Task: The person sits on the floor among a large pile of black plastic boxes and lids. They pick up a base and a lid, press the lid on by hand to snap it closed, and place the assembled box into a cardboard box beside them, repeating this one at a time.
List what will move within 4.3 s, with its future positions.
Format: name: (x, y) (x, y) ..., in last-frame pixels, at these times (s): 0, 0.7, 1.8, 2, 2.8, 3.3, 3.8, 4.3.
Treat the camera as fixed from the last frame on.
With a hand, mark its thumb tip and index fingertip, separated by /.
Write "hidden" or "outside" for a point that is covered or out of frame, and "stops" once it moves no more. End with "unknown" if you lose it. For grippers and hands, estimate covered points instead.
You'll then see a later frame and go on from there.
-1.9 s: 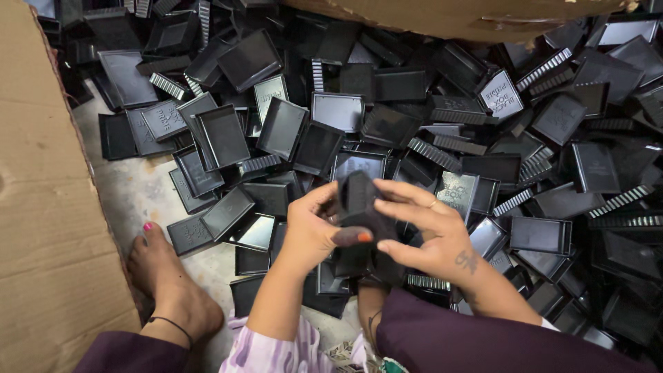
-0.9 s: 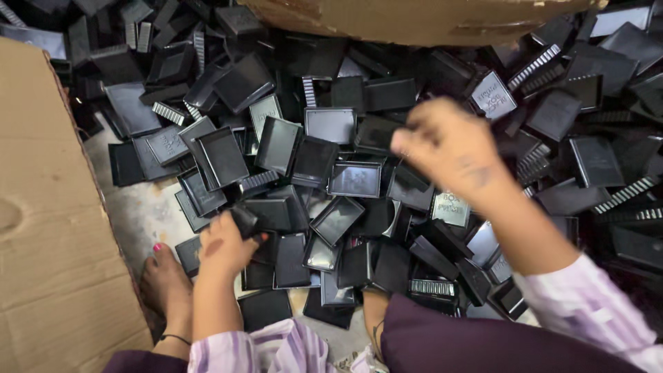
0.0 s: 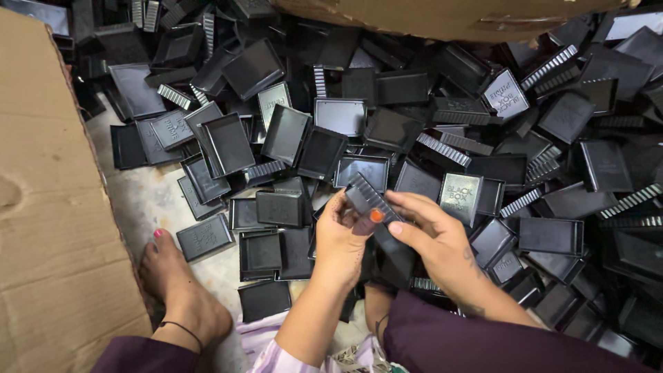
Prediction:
black ribbed plastic lid: (343, 213) (343, 213) (343, 213) (345, 208) (345, 197) (367, 213) (368, 218) (387, 200)
notched black plastic box base: (387, 213) (387, 213) (387, 213) (387, 213) (424, 206) (392, 223) (390, 218) (396, 205)
left hand: (384, 213)/(366, 188) (379, 220)/(352, 183) (325, 195)/(323, 195) (350, 220)/(326, 197) (367, 228)/(344, 170) (371, 248)/(366, 179) (376, 256)/(369, 186) (389, 217)/(371, 179)
right hand: (396, 227)/(390, 196) (402, 238)/(393, 210) (473, 98)/(547, 25) (413, 226)/(412, 166) (416, 233)/(422, 163) (397, 264)/(391, 200) (396, 257)/(399, 191) (404, 227)/(400, 177)

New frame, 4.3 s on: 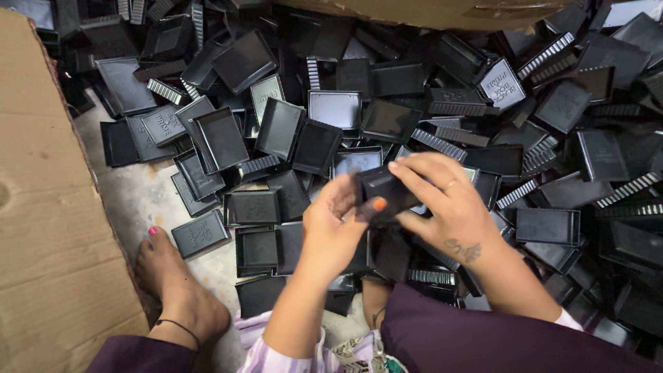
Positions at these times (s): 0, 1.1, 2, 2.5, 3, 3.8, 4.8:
black ribbed plastic lid: hidden (244, 229) (334, 185) (337, 195) (337, 219) hidden hidden
left hand: (384, 210)/(366, 172) (250, 245)/(223, 227) (335, 198)/(338, 182) (322, 213)/(346, 177) (330, 200)/(340, 189) (343, 214)/(321, 178) (398, 242)/(364, 173)
right hand: (399, 219)/(395, 169) (358, 271)/(320, 251) (362, 251)/(365, 195) (368, 252)/(370, 192) (361, 266)/(362, 208) (405, 205)/(398, 171) (457, 204)/(448, 180)

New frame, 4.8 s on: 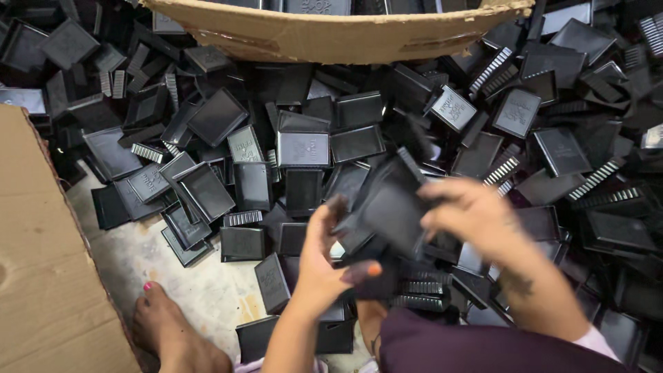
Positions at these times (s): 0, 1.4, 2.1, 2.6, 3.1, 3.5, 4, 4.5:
black ribbed plastic lid: hidden (326, 234) (351, 260) hidden hidden hidden hidden hidden
notched black plastic box base: (394, 216) (342, 227) (351, 268) hidden hidden hidden hidden hidden
notched black plastic box base: hidden hidden (323, 200) (329, 204) (309, 218) (271, 220) (252, 234) (254, 246)
black plastic box half: hidden hidden hidden hidden hidden (306, 138) (289, 227) (275, 244)
left hand: (376, 263)/(336, 201) (360, 261)/(333, 205) (256, 225)/(260, 221) (352, 220)/(306, 191) (318, 222)/(298, 209) (280, 233)/(266, 214) (270, 229)/(269, 217) (244, 232)/(263, 227)
right hand: (430, 218)/(419, 196) (361, 261)/(346, 215) (375, 265)/(353, 226) (310, 181)/(288, 125) unknown

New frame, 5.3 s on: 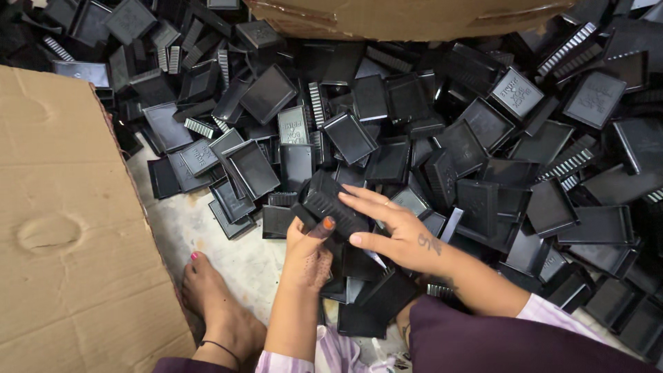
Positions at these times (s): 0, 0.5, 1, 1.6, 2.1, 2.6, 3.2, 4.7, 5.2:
notched black plastic box base: (307, 212) (328, 215) (327, 225) (250, 213) (291, 218) (340, 206) (343, 215) hidden hidden
embossed black ribbed lid: (337, 203) (372, 212) (371, 229) (375, 281) (274, 102) (295, 135) stops
embossed black plastic lid: (350, 137) (350, 137) (350, 137) (350, 137) (341, 136) (353, 199) (353, 207) hidden hidden
black ribbed plastic lid: hidden hidden hidden hidden hidden hidden hidden (294, 239) (319, 247)
black plastic box base: hidden hidden hidden hidden hidden hidden hidden (423, 194) (350, 242)
left hand: (332, 222)/(328, 200) (365, 235)/(339, 195) (369, 266)/(344, 203) (234, 201)/(253, 182) (274, 206)/(275, 197) (336, 231)/(321, 190) (343, 233)/(329, 190) (294, 227)/(296, 208) (325, 231)/(309, 224)
right hand: (355, 242)/(343, 199) (371, 250)/(370, 189) (366, 285)/(355, 203) (386, 305)/(386, 262) (343, 162)/(350, 119) (367, 208)/(358, 173) (364, 240)/(350, 188) (399, 217)/(414, 175) (353, 267)/(346, 225)

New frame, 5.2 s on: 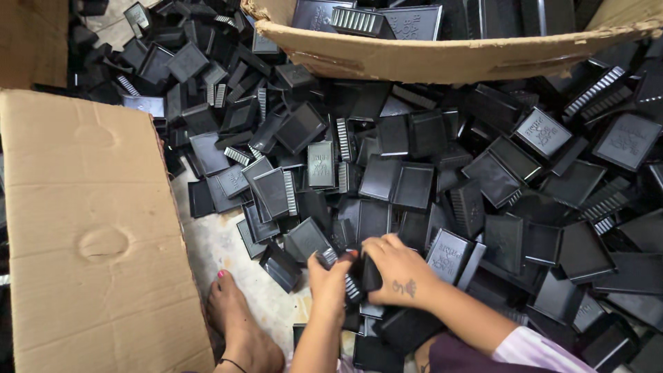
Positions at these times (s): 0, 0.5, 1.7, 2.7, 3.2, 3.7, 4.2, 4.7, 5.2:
black ribbed plastic lid: (340, 274) (327, 254) (377, 262) (447, 176) hidden hidden hidden hidden hidden
black plastic box base: (371, 271) (378, 288) (404, 243) (452, 190) hidden hidden hidden hidden hidden
embossed black ribbed lid: hidden hidden hidden hidden (384, 230) (399, 241) (380, 241) (367, 258) hidden
black plastic box base: hidden hidden hidden hidden (344, 232) (358, 254) (369, 246) (364, 267) hidden
left hand: (346, 258)/(331, 250) (344, 256)/(330, 234) (405, 274)/(396, 245) (342, 219)/(302, 206) (349, 252)/(339, 248) (382, 282)/(352, 217) (370, 259)/(348, 208) (327, 240)/(339, 234) (335, 258)/(290, 238)
right hand: (373, 297)/(367, 254) (376, 301)/(378, 264) (404, 243)/(397, 222) (457, 244)/(453, 185) (388, 244)/(384, 217) (413, 272)/(402, 219) (397, 278)/(389, 230) (377, 305)/(379, 264) (442, 140)/(446, 127)

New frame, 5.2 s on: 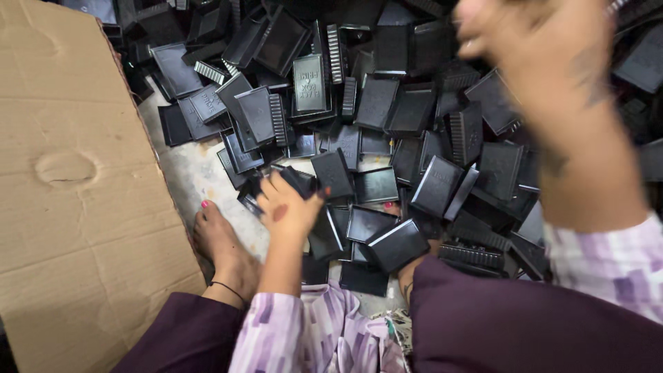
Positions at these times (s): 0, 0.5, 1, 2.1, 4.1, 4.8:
black ribbed plastic lid: (297, 182) (309, 195) (316, 182) (229, 183) hidden hidden
black plastic box base: (334, 174) (327, 148) (338, 199) hidden hidden hidden
left hand: (322, 187)/(274, 168) (299, 177)/(298, 161) (317, 166)/(312, 150) (188, 163)/(210, 168) unknown
right hand: (446, 37)/(451, 23) (344, 171)/(347, 145) (343, 215)/(338, 183) (378, 257)/(346, 250) unknown

